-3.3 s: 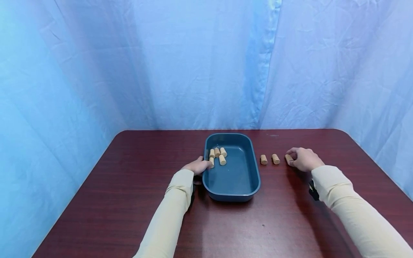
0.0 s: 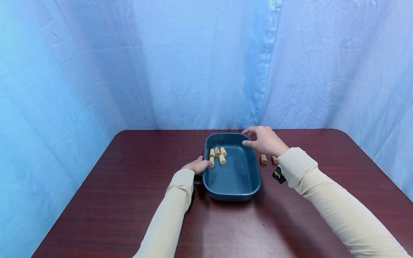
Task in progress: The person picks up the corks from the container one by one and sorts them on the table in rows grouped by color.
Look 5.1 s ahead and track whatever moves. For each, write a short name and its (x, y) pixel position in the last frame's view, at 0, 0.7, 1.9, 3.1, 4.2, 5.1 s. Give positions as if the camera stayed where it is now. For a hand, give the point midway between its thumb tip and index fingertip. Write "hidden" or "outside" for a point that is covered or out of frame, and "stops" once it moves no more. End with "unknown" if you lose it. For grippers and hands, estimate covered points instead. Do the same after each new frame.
brown cork: (217, 152) (217, 152) (217, 152) (217, 151) (220, 147) (220, 142)
right hand: (246, 139) (233, 140) (223, 148) (219, 150) (221, 146) (223, 142)

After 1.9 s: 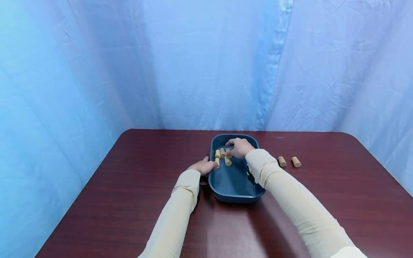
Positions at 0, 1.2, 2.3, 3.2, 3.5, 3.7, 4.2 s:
brown cork: (223, 153) (223, 152) (226, 148) (227, 143) (230, 142) (232, 142) (245, 141)
right hand: (229, 149) (225, 152) (227, 147) (229, 143) (232, 142) (234, 142) (247, 141)

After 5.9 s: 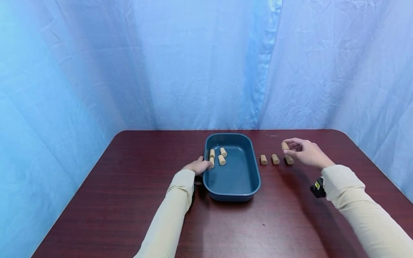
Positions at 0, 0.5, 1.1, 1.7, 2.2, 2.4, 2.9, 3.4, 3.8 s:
brown cork: (285, 147) (294, 150) (299, 155) stops
right hand: (286, 146) (295, 150) (301, 154) (302, 157) (302, 157) (302, 157) (302, 156) (302, 156) (305, 155)

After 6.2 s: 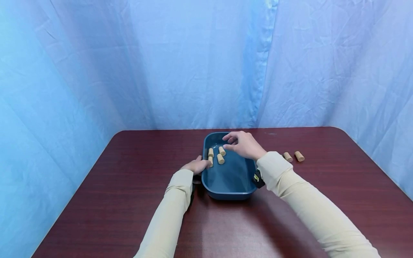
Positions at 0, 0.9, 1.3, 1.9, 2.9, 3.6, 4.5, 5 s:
pale cork: (221, 159) (221, 159) (221, 159) (220, 160) (221, 152) (233, 144) (257, 150) (263, 159)
right hand: (228, 143) (220, 152) (221, 154) (221, 158) (222, 150) (235, 143) (258, 149) (266, 159)

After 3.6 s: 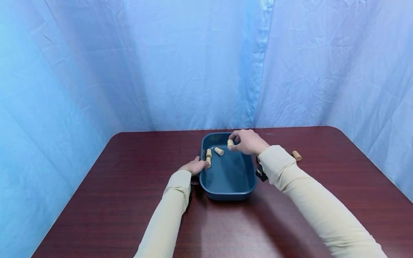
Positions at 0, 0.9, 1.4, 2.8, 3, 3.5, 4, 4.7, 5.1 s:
pale cork: (230, 144) (255, 150) (261, 159) (262, 170) stops
right hand: (232, 143) (255, 149) (263, 158) (263, 170) (264, 169) (263, 166) (250, 150) (220, 144) (216, 145)

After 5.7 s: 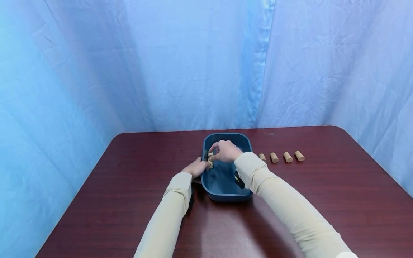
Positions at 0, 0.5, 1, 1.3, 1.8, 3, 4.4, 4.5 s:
pale cork: (210, 163) (211, 163) (211, 164) (211, 164) (216, 156) (244, 149) (275, 158) (276, 160)
right hand: (213, 155) (213, 159) (213, 164) (213, 163) (219, 156) (245, 149) (278, 158) (279, 160)

